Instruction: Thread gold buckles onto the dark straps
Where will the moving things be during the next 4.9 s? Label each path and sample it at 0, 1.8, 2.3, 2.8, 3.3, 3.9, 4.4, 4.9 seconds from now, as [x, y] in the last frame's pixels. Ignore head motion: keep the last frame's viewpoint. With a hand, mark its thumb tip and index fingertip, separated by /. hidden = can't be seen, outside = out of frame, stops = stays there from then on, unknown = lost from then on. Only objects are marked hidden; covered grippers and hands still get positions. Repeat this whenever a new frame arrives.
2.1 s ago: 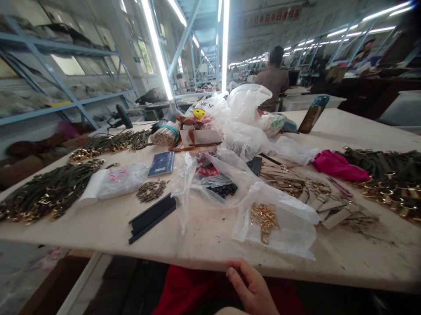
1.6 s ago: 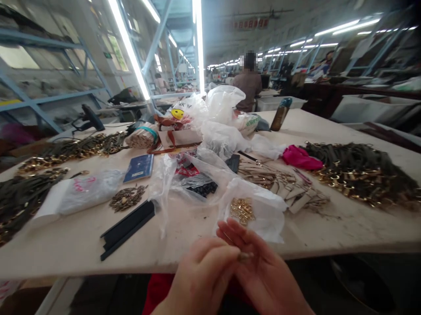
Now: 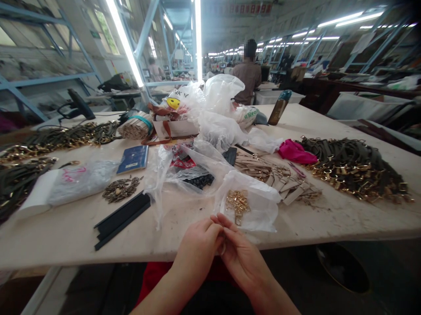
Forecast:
small yellowish piece: hidden hidden hidden [162, 210] [211, 226] [217, 228] stops
left hand: [221, 237]/[222, 240] [124, 209]/[130, 208] [117, 192]/[113, 193] [158, 214]/[161, 213] [209, 232]/[209, 234] [219, 232]/[218, 235] [221, 235]/[218, 238] [216, 233]/[215, 237]

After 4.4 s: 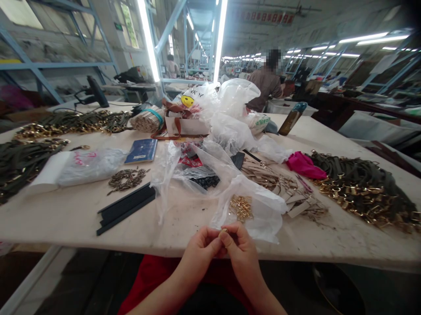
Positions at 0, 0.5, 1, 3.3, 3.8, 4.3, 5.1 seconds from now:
right hand: [223, 233]/[223, 234] [221, 238]/[219, 230] [218, 243]/[212, 234] unknown

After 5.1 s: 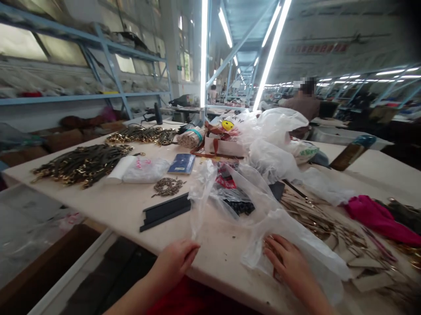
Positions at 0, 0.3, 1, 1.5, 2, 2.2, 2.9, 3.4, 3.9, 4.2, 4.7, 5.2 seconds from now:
dark strap: hidden [165, 210] [211, 253] [215, 240] [214, 242] [213, 245] [222, 278] [228, 280] [222, 268] [222, 266] [235, 262] [230, 254]
left hand: [195, 250]/[199, 252] [177, 213]/[176, 214] [202, 252]/[204, 258] [217, 247]/[216, 257] [215, 249]/[216, 257] [215, 252]/[218, 252] [230, 265]/[234, 260] [238, 268]/[240, 263] [227, 261]/[230, 258] [228, 256]/[232, 256] [236, 265]/[239, 276] [225, 259]/[225, 269]
right hand: [267, 249]/[264, 239] [268, 257]/[268, 240] [229, 253]/[227, 246] [235, 212]/[231, 208] [229, 200]/[229, 199] [233, 206]/[231, 199] [289, 252]/[286, 250] [267, 241]/[266, 238] [244, 215]/[240, 212] [244, 215]/[245, 216] [251, 244]/[252, 248] [249, 250]/[244, 245]

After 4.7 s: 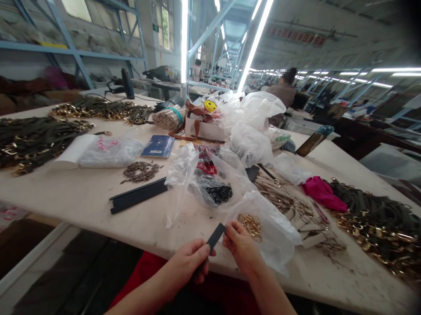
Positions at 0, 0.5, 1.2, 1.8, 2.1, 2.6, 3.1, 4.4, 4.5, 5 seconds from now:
dark strap: [211, 242] [207, 235] [216, 253] [213, 240] [217, 233] [215, 230] [210, 229] [218, 243] [219, 243] [222, 240]
gold buckle: hidden hidden hidden hidden hidden [227, 238] [219, 236] [212, 247] stops
black keeper loop: [226, 228] [221, 231] [214, 253] hidden hidden hidden hidden hidden hidden hidden
left hand: [211, 245]/[214, 254] [202, 240]/[201, 249] [212, 260]/[212, 261] [207, 248]/[210, 254] [211, 243]/[214, 249] [218, 239]/[218, 242] [215, 239]/[214, 242] [218, 251]/[211, 257] [218, 252]/[211, 257] [220, 248]/[213, 256]
right hand: [227, 224]/[228, 228] [225, 230]/[221, 225] [216, 254]/[219, 255] [244, 225]/[243, 226] [244, 226]/[243, 227] [230, 233]/[228, 235] [217, 242]/[216, 232] [222, 243]/[220, 252] [223, 243]/[221, 253] [225, 239]/[224, 248]

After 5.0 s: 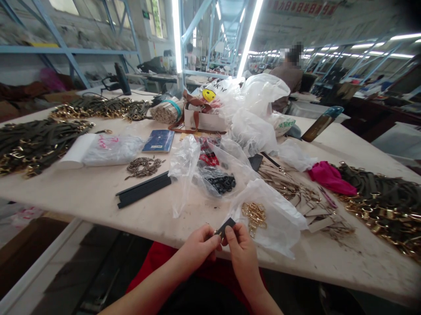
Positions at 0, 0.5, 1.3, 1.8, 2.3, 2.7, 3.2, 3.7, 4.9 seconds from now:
dark strap: [225, 228] [225, 233] [207, 220] [213, 212] [212, 230] [208, 231] [206, 240] [213, 239] [221, 268]
gold buckle: [218, 234] [215, 235] hidden hidden hidden [211, 229] [216, 240] [235, 231] [237, 267]
black keeper loop: hidden hidden hidden [222, 209] [218, 229] [214, 231] [217, 234] [221, 237] [220, 269]
left hand: [223, 236]/[218, 243] [222, 243]/[214, 247] [209, 222]/[208, 225] [215, 215]/[213, 220] [215, 234]/[213, 239] [208, 238]/[217, 229] [212, 243]/[209, 232] [217, 248]/[219, 242] [220, 276]/[227, 264]
right hand: [228, 227]/[227, 235] [221, 236]/[223, 238] [224, 190]/[221, 190] [224, 208]/[227, 212] [220, 228]/[219, 224] [219, 228]/[217, 229] [216, 244]/[212, 242] [227, 229]/[231, 230] [224, 263]/[223, 266]

